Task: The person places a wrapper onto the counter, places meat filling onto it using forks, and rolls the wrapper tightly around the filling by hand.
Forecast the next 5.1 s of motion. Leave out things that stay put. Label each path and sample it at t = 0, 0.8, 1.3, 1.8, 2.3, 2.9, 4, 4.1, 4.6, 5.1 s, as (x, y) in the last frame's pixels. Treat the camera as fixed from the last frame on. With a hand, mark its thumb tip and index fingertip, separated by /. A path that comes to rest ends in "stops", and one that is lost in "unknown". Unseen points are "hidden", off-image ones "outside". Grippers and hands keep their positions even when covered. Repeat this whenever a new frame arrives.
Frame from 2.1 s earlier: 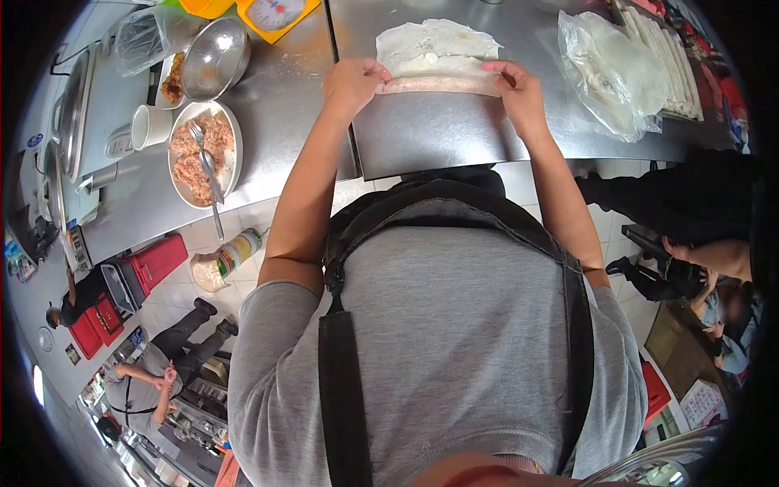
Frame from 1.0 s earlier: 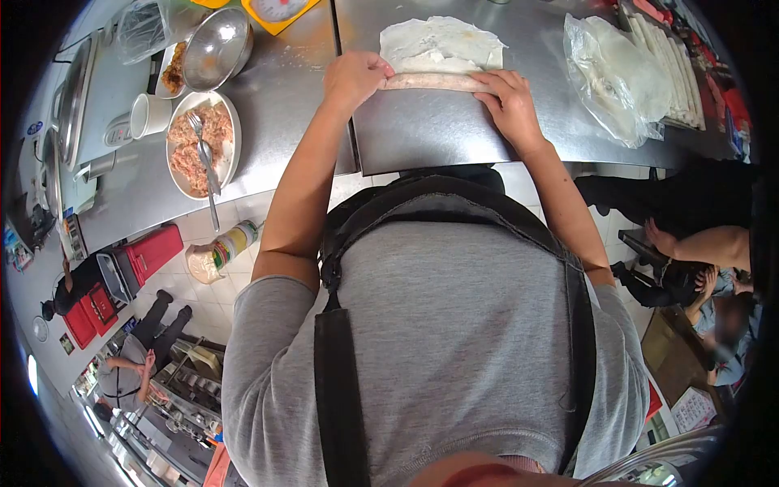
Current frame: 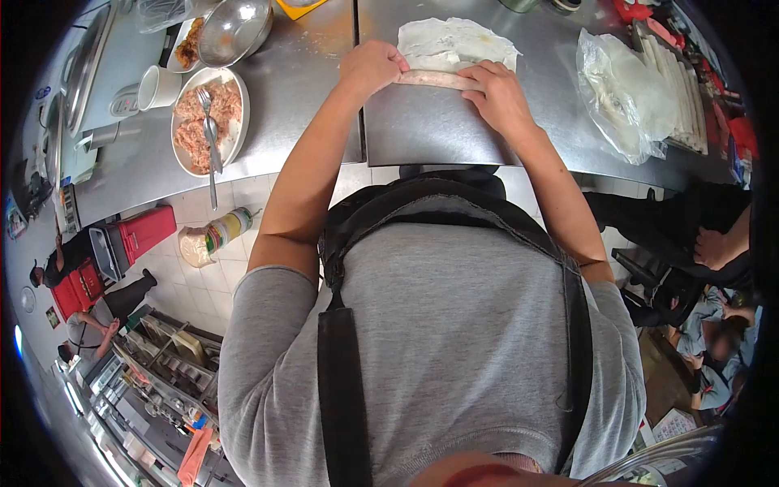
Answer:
left hand: (394, 69)/(400, 69) (398, 72)/(400, 71) (399, 81)/(412, 63) (399, 88)/(409, 58) (399, 89)/(409, 60) (395, 91)/(400, 58) (383, 64)/(391, 50) (381, 63)/(389, 52) (397, 70)/(394, 67) (412, 89)/(419, 65)
right hand: (464, 94)/(460, 75) (453, 91)/(447, 67) (443, 90)/(440, 73) (433, 90)/(433, 70) (424, 89)/(425, 73) (414, 89)/(416, 72) (422, 70)/(420, 56) (422, 72)/(422, 65) (423, 64)/(423, 56) (430, 54)/(428, 44)

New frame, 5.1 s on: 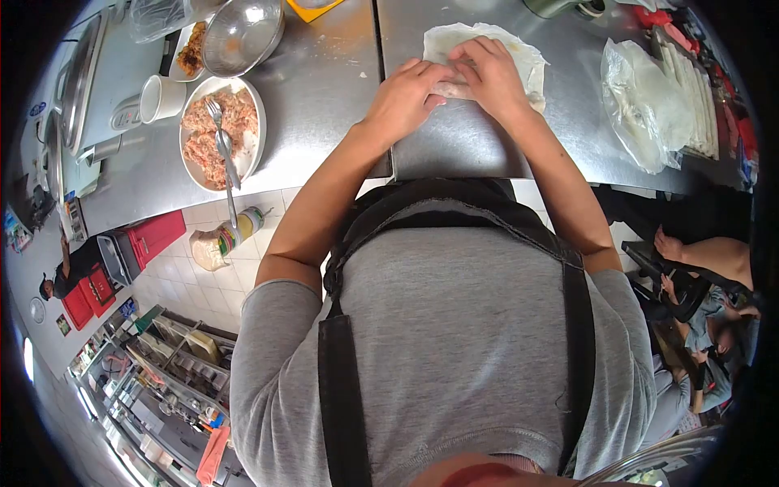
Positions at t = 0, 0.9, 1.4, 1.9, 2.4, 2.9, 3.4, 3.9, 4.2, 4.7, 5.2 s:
white wrapper rolled around meat filling: (482, 73) (482, 77) (483, 76) (485, 79) (485, 78) (480, 75) (463, 69) (461, 67) (463, 67) (464, 66) (470, 68)
left hand: (441, 101)/(450, 77) (468, 108)/(489, 71) (485, 109)/(508, 75) (507, 114)/(527, 78) (511, 117)/(537, 75) (400, 92)/(394, 59) (410, 86)/(398, 56) (405, 95)/(392, 64) (416, 87)/(400, 57) stops
right hand: (460, 64)/(458, 54) (517, 115)/(518, 85) (523, 118)/(525, 79) (527, 120)/(531, 82) (524, 119)/(532, 81) (438, 82)/(422, 72) (431, 78)/(426, 75) (437, 79)/(432, 75) (440, 78)/(433, 74) (436, 77)/(431, 71) (429, 77)/(426, 72)

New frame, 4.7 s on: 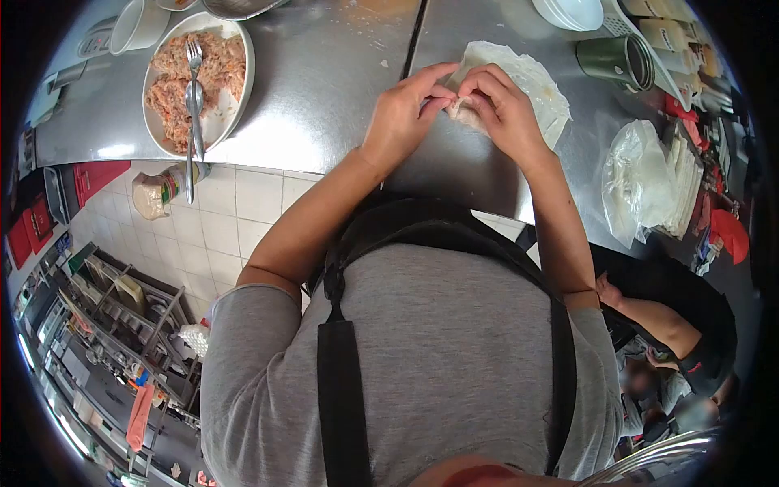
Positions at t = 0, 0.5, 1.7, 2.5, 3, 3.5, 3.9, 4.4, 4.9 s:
white wrapper rolled around meat filling: (504, 101) (506, 104) (510, 116) stops
left hand: (448, 100)/(451, 64) (441, 100)/(446, 62) (445, 105)/(454, 62) (444, 115)/(466, 56) (439, 117)/(472, 63) (445, 119)/(489, 71) (451, 125)/(502, 79) (465, 134)/(521, 89) (490, 150)/(543, 114)
right hand: (467, 98)/(466, 91) (457, 92)/(456, 87) (464, 123)/(482, 96) (460, 125)/(476, 90) (460, 126)/(476, 92) (460, 129)/(476, 95) (517, 158)/(535, 123) (520, 161)/(533, 127) (505, 153)/(520, 121)

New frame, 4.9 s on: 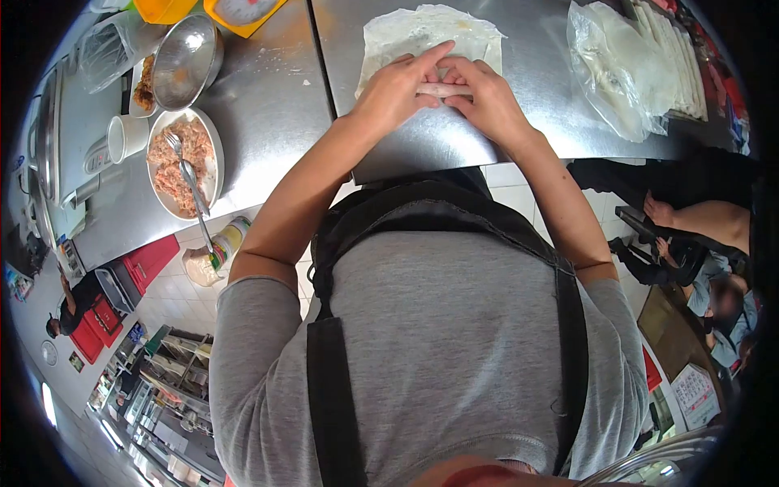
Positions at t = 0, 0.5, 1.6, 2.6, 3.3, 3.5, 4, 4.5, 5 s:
left hand: (433, 106)/(454, 45) (450, 105)/(476, 54) (408, 107)/(424, 49) (381, 106)/(393, 45) (382, 107)/(391, 45) (383, 106)/(393, 44) (387, 109)/(401, 46) (400, 104)/(422, 45) (397, 91)/(402, 39)
right hand: (449, 102)/(440, 65) (481, 108)/(475, 66) (461, 101)/(453, 65) (410, 99)/(399, 61) (392, 98)/(380, 62) (392, 100)/(381, 61) (478, 110)/(464, 62) (466, 105)/(453, 64) (476, 89)/(476, 83)

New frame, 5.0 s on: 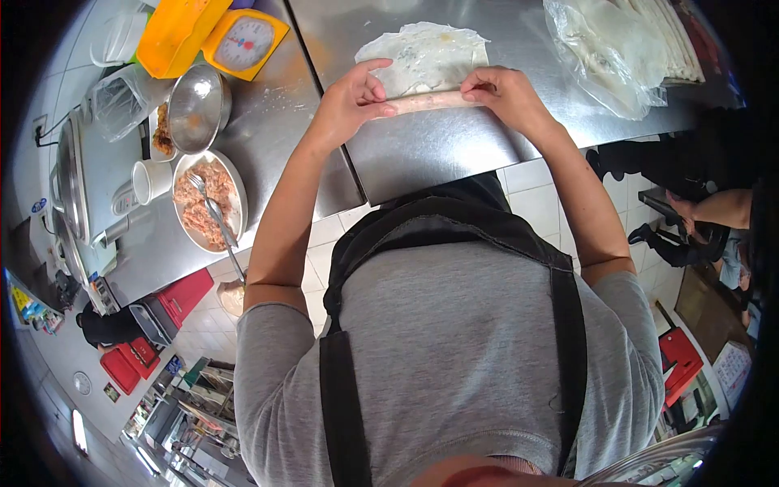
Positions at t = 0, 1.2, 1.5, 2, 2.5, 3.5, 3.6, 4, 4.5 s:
white wrapper rolled around meat filling: (426, 83) (429, 72) (430, 67) (427, 64) (429, 63) (431, 51) (431, 49) (418, 48) (418, 36)
left hand: (394, 113)/(390, 62) (422, 110)/(425, 62) (419, 98)/(416, 47) (406, 97)/(400, 43) (387, 85)/(375, 45) (404, 71)/(400, 26) (400, 69)/(397, 24) (397, 55)/(392, 15) (402, 46)/(395, 2)
right hand: (469, 98)/(468, 92) (442, 100)/(434, 85) (442, 99)/(431, 81) (439, 91)/(427, 75) (434, 82)/(417, 69) (437, 72)/(426, 56) (434, 67)/(425, 53) (432, 43)/(432, 39) (423, 47)/(413, 35)

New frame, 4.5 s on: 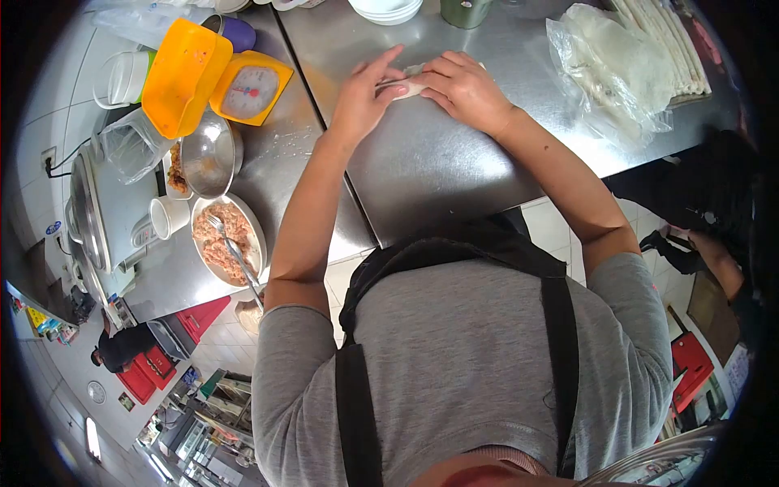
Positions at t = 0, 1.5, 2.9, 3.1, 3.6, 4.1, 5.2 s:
white wrapper rolled around meat filling: (421, 82) (393, 118) (423, 137) (439, 151) (471, 172) (474, 173) (475, 167)
left hand: (406, 92)/(396, 44) (322, 111)/(336, 93) (350, 193)/(337, 172) (411, 191)/(405, 164) (470, 175)/(473, 165) (465, 164)/(465, 151) (476, 174)/(483, 165)
right hand: (426, 95)/(416, 82) (390, 142)/(404, 123) (372, 159)/(399, 159) (389, 169)/(407, 161) (425, 182)/(429, 159) (427, 190)/(422, 161) (430, 182)/(433, 163)

